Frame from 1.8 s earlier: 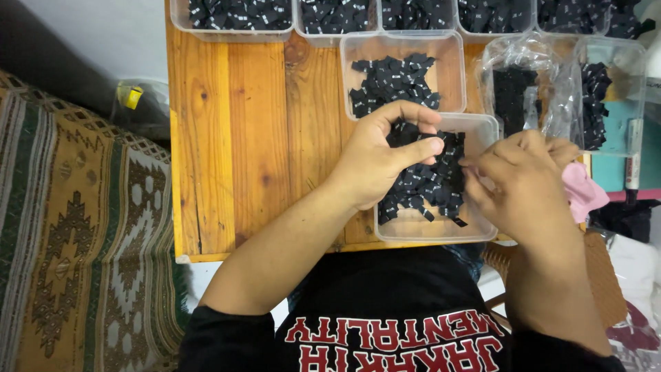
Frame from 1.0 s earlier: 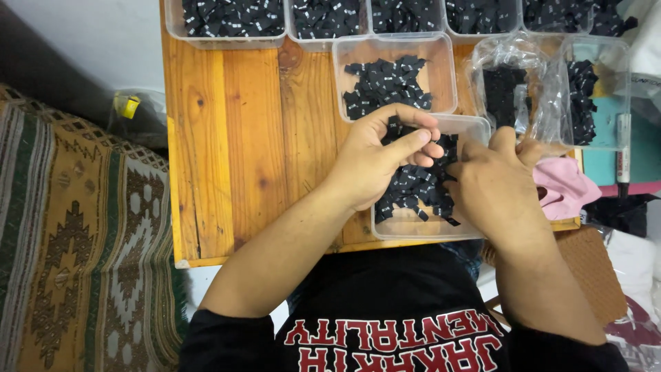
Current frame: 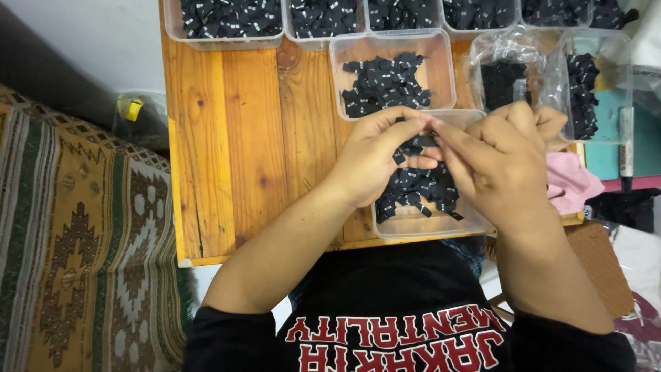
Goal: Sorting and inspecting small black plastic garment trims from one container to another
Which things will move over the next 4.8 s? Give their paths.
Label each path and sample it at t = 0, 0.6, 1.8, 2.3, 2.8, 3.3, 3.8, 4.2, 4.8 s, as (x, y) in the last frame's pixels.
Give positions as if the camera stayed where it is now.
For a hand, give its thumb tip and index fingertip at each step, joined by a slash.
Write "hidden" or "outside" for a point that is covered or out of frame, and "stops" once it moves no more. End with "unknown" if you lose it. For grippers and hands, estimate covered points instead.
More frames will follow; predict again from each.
bunch of small black garment tags: (413, 146) (408, 141) (408, 140) (410, 142) (400, 134) (366, 101) (356, 51) hidden hidden
left hand: (422, 120)/(436, 125) (416, 122)/(433, 119) (414, 115)/(433, 117) (413, 118)/(436, 123) (391, 104)/(429, 108) (338, 75)/(386, 71) (321, 16)/(377, 6) (446, 80)/(465, 38) (402, 128)/(411, 125)
right hand: (431, 140)/(435, 124) (481, 155)/(466, 157) (434, 185)/(434, 191) (431, 151)/(434, 141) (486, 118)/(482, 119) (459, 143)/(456, 134) (504, 136)/(500, 136) (438, 146)/(438, 139) (425, 154)/(432, 146)

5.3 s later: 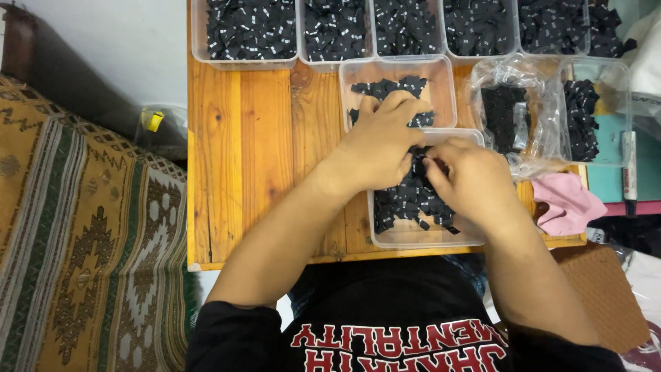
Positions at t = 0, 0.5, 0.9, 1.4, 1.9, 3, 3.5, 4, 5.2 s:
bunch of small black garment tags: hidden hidden hidden (424, 125) (408, 131) (418, 157) (429, 154) (422, 164) (389, 115)
left hand: (408, 161)/(415, 151) (424, 139)/(417, 140) (428, 136)/(414, 146) (412, 118)/(432, 126) (397, 116)/(414, 116) (412, 151)/(436, 128) (415, 150)/(441, 136) (417, 174)/(436, 142) (375, 110)/(398, 95)
right hand: (426, 164)/(430, 160) (425, 165)/(427, 153) (425, 169)/(438, 167) (424, 170)/(429, 163) (440, 159)/(437, 152) (429, 160)/(432, 149) (439, 160)/(444, 151) (427, 168)/(434, 167) (410, 161)/(420, 159)

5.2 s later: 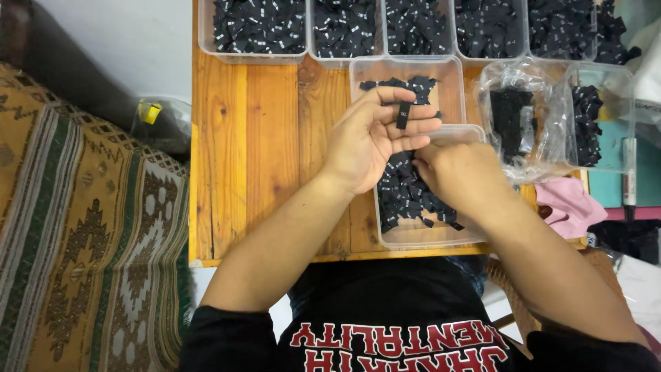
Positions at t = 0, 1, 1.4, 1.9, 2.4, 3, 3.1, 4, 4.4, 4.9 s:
bunch of small black garment tags: (403, 115) (407, 115) (393, 107) (389, 119) (392, 114) (405, 113) (403, 117) (402, 115) (401, 119) (395, 119)
left hand: (389, 109)/(413, 95) (402, 116)/(417, 99) (404, 107)/(409, 96) (394, 108)/(407, 97) (389, 105)/(409, 96) (410, 116)/(417, 97) (404, 113)/(412, 96) (394, 110)/(407, 91) (428, 126)/(421, 98) (426, 123)/(417, 97)
right hand: (418, 162)/(427, 160) (431, 204)/(435, 206) (413, 181)/(397, 156) (400, 160)/(400, 162) (417, 157)/(417, 158) (419, 126)/(429, 131) (424, 130)/(438, 147) (421, 156)/(416, 155) (441, 133)/(433, 135) (429, 124)/(432, 129)

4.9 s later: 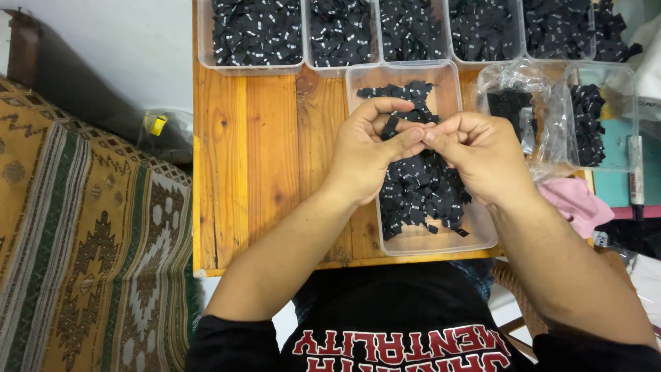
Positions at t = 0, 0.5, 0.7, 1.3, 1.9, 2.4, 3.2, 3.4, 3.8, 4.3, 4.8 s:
bunch of small black garment tags: (390, 127) (395, 123) (393, 124) (380, 122) (393, 142) (390, 146) (383, 140) stops
left hand: (421, 131)/(411, 105) (391, 112)/(391, 99) (387, 114)/(390, 101) (402, 122)/(396, 106) (397, 126)/(412, 118) (385, 116)/(416, 118) (378, 107)/(410, 112) stops
right hand: (425, 132)/(427, 136) (397, 171)/(395, 168) (394, 167)/(402, 169) (428, 183)/(434, 187) (441, 155)/(451, 158) (404, 134)/(409, 136) (443, 163)/(442, 162) (415, 197)/(404, 188) (403, 207)/(392, 203) (398, 198)/(396, 197) (399, 195)/(398, 194)

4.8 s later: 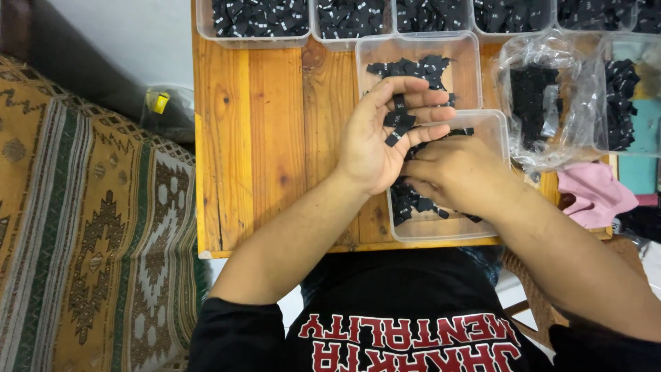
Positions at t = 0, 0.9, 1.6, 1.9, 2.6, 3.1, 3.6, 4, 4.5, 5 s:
bunch of small black garment tags: (399, 120) (401, 120) (403, 121) (413, 135) (402, 119) (399, 119) (415, 131) (404, 128) stops
left hand: (387, 83)/(426, 87) (388, 83)/(429, 89) (397, 85)/(433, 95) (428, 107)/(451, 112) (401, 99)/(420, 86) (397, 94)/(419, 86) (422, 102)/(444, 100) (413, 100)/(432, 105) stops
right hand: (409, 179)/(408, 177) (411, 177)/(423, 184) (442, 152)/(440, 145) (446, 129)/(442, 125) (417, 161)/(420, 167) (411, 170)/(415, 171) (436, 134)/(433, 121) (449, 171)/(448, 188) (416, 213)/(394, 201) (411, 204)/(412, 196)

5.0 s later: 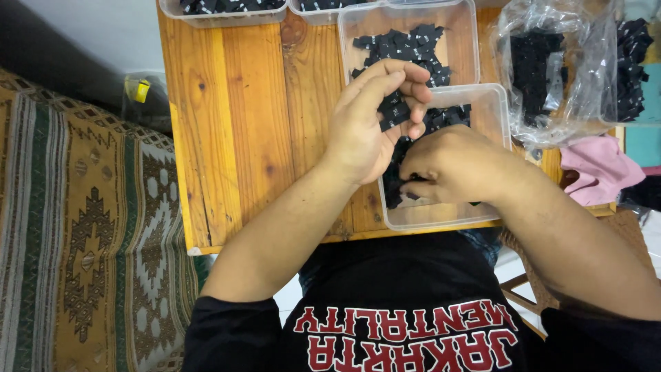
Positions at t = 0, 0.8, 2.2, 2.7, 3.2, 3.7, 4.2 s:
bunch of small black garment tags: (393, 111) (394, 109) (390, 108) (407, 122) (408, 122) (395, 114) (395, 115)
left hand: (401, 77)/(424, 79) (403, 75)/(424, 79) (391, 73)/(420, 74) (423, 88)/(441, 103) (424, 96)/(442, 93) (413, 92)/(420, 70) (408, 96)/(421, 77)
right hand: (405, 190)/(406, 182) (408, 176)/(417, 168) (397, 165)/(402, 168) (443, 142)/(448, 139) (444, 128)/(427, 122) (401, 166)/(401, 159) (411, 151)/(416, 156)

